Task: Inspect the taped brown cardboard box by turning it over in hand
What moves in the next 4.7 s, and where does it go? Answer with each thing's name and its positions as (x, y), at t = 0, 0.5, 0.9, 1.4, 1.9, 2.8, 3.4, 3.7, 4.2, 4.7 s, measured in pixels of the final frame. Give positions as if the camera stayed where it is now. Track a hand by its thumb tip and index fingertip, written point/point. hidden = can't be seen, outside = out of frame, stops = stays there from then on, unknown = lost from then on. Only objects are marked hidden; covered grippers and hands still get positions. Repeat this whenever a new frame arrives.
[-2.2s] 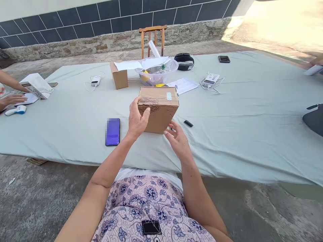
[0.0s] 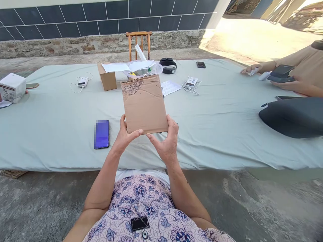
taped brown cardboard box: (144, 106) (140, 107) (140, 115) (142, 130) (140, 131) (138, 129) (139, 139) (141, 138) (140, 123) (148, 122)
left hand: (142, 129)/(128, 114) (136, 127)/(129, 114) (134, 124)/(125, 112) (140, 129)/(121, 112) (150, 137)/(129, 114) (144, 148)/(135, 125) (120, 143)/(117, 121) (110, 130)/(113, 119) (108, 118)/(115, 117) (122, 130)/(110, 109)
right hand: (146, 133)/(166, 114) (153, 130)/(159, 117) (158, 129)/(159, 120) (166, 129)/(160, 127) (156, 131)/(155, 133) (155, 130)/(156, 127) (170, 123)/(163, 124) (172, 123)/(165, 120) (167, 125)/(168, 115) (175, 123)/(174, 116)

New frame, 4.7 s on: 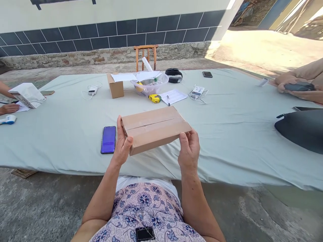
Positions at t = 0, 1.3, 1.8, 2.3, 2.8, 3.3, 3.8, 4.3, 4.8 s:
taped brown cardboard box: (154, 130) (158, 133) (154, 134) (154, 127) (150, 118) (148, 121) (148, 124) (147, 125) (145, 127)
left hand: (129, 136)/(118, 115) (159, 154)/(138, 123) (132, 136)/(122, 119) (129, 128)/(127, 124) (131, 128)/(132, 128) (133, 131)/(129, 128) (141, 134)/(128, 124) (147, 138)/(127, 125) (129, 131)/(125, 123)
right hand: (182, 132)/(181, 125) (163, 144)/(191, 121) (180, 133)/(182, 123) (170, 134)/(186, 121) (156, 141)/(168, 122) (164, 139)/(166, 122) (164, 138)/(165, 124) (152, 140)/(164, 124) (166, 137)/(163, 125)

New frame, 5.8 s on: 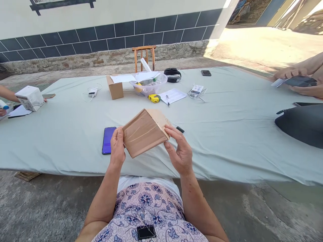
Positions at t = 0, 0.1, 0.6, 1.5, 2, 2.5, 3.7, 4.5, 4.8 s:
taped brown cardboard box: (146, 132) (149, 132) (157, 134) (152, 140) (145, 130) (147, 127) (151, 134) (152, 129) (151, 128)
left hand: (122, 127)/(126, 129) (125, 129)/(128, 127) (149, 155)/(134, 124) (141, 141)/(132, 123) (116, 125)/(119, 127) (118, 125)/(123, 128) (141, 137)/(126, 125) (145, 139)/(129, 128) (146, 140)/(129, 128)
right hand: (165, 141)/(165, 129) (171, 139)/(170, 128) (182, 133)/(177, 129) (168, 134)/(169, 126) (169, 139)/(177, 122) (166, 152)/(175, 123) (182, 132)/(176, 124) (158, 137)/(181, 122) (157, 137)/(182, 121)

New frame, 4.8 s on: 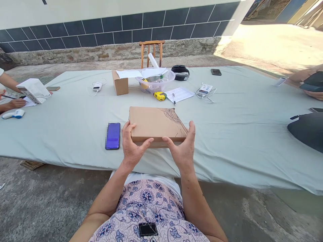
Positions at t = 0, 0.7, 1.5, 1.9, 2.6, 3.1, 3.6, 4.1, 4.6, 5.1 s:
taped brown cardboard box: (157, 126) (150, 129) (159, 130) (157, 132) (158, 131) (159, 141) (170, 150) (164, 137) (166, 140) (140, 137)
left hand: (151, 137)/(135, 125) (129, 125)/(125, 124) (138, 133)/(142, 130) (147, 137)/(145, 121) (147, 139)/(144, 127) (136, 130)/(132, 121) (150, 160)/(143, 139) (150, 148)/(135, 132) (149, 148)/(137, 133) (114, 123)/(125, 120)
right hand: (162, 136)/(189, 121) (177, 134)/(175, 125) (183, 135)/(180, 126) (172, 141)/(168, 134) (178, 138)/(174, 129) (191, 136)/(184, 130) (196, 130)/(183, 130) (199, 142)/(185, 123) (195, 141)/(186, 125) (164, 152)/(160, 131)

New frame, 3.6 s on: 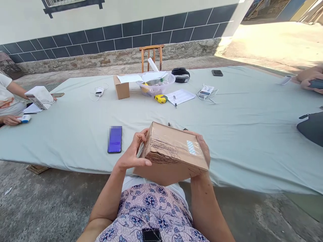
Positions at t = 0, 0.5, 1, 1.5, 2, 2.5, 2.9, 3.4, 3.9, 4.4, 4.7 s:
taped brown cardboard box: (172, 153) (164, 140) (166, 143) (141, 140) (142, 132) (155, 126) (153, 127) (154, 125) (154, 127) (157, 129) (154, 130)
left hand: (151, 163)/(144, 142) (151, 151)/(136, 135) (149, 152)/(138, 136) (116, 127)/(126, 124) (121, 127)/(127, 123) (141, 145)/(132, 117) (138, 137)/(135, 120) (147, 143)/(134, 121) (146, 140)/(134, 123) (152, 141)/(139, 123) (149, 138)/(136, 123)
right hand: (197, 132)/(185, 133) (200, 145)/(186, 125) (196, 144)/(187, 128) (165, 155)/(161, 134) (168, 150)/(162, 130) (181, 136)/(170, 127) (177, 134)/(164, 131) (176, 134)/(165, 130) (177, 134)/(168, 127) (161, 140)/(173, 126) (166, 138)/(169, 126)

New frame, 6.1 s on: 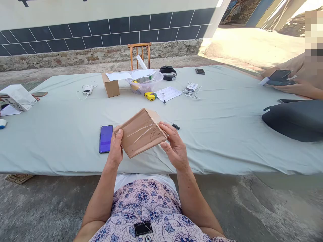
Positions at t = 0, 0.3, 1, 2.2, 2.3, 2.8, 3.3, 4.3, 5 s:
taped brown cardboard box: (141, 132) (144, 130) (148, 142) (144, 144) (144, 144) (141, 145) (142, 144) (138, 141) (136, 139)
left hand: (121, 128)/(124, 128) (130, 132)/(127, 126) (139, 145)/(133, 136) (139, 139)/(135, 131) (138, 139)/(135, 131) (134, 138)/(132, 133) (137, 138)/(133, 132) (151, 144)/(133, 124) (143, 149)/(142, 133)
right hand: (160, 141)/(157, 125) (166, 136)/(162, 122) (165, 133)/(155, 129) (147, 135)/(150, 134) (147, 135)/(150, 134) (153, 135)/(146, 134) (143, 140)/(145, 135) (150, 133)/(146, 132) (153, 129)/(150, 125)

